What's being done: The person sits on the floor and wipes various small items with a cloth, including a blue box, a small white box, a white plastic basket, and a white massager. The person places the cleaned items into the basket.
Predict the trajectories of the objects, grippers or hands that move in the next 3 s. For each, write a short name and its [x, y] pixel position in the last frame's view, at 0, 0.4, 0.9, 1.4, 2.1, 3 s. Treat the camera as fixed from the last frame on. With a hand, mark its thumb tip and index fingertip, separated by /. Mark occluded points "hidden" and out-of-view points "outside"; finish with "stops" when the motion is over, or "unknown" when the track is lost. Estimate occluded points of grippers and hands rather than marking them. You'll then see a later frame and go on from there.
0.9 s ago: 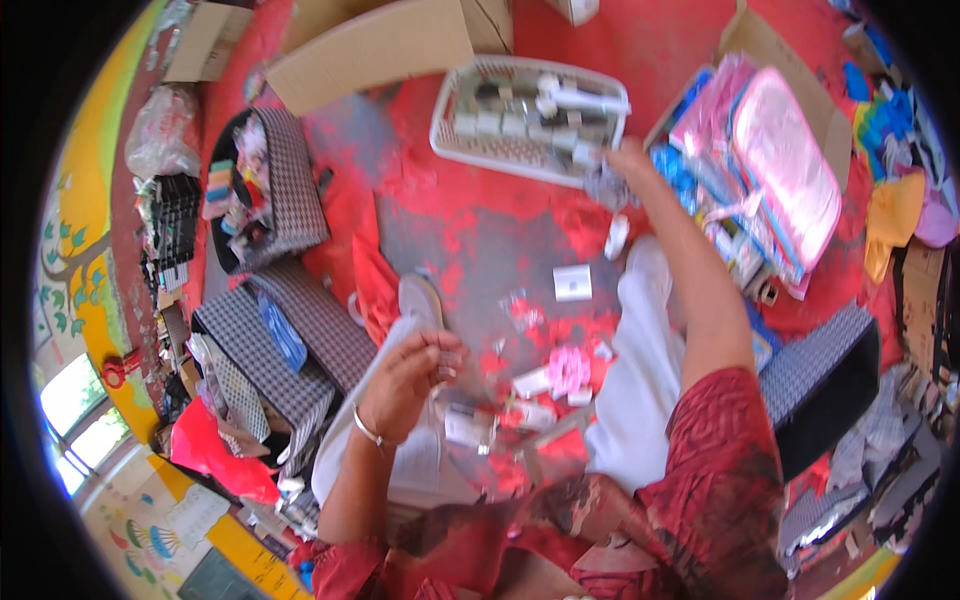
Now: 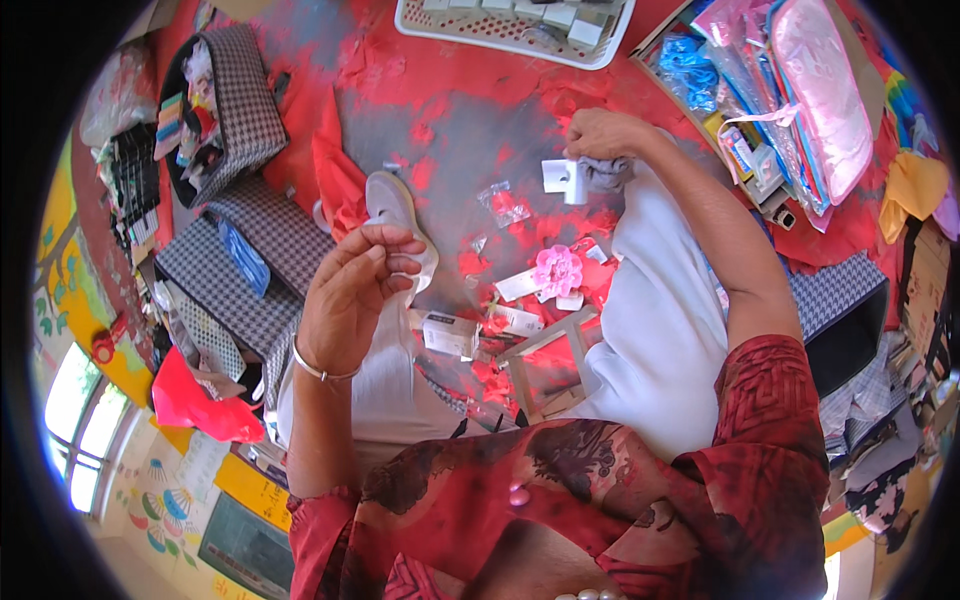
gray cloth: [606, 172] [585, 193] [538, 198] [522, 191] [461, 218] [454, 279]
clear plastic packet with red item: [502, 204] [502, 204] [502, 204] [474, 188] [369, 200] [241, 348]
square white card: [557, 175] [551, 176] [586, 234] stops
small narrow white box: [576, 181] [538, 234] stops
left hand: [376, 247]/[402, 232] [372, 256]/[402, 239] [362, 262]/[395, 245] [345, 261]/[372, 239] [382, 216]/[378, 191] [261, 225]/[337, 179]
right hand: [574, 157]/[578, 155] [552, 172]/[558, 162] [522, 179]/[520, 175] [495, 171]/[497, 175] [422, 183]/[440, 188] [372, 198]/[392, 217]

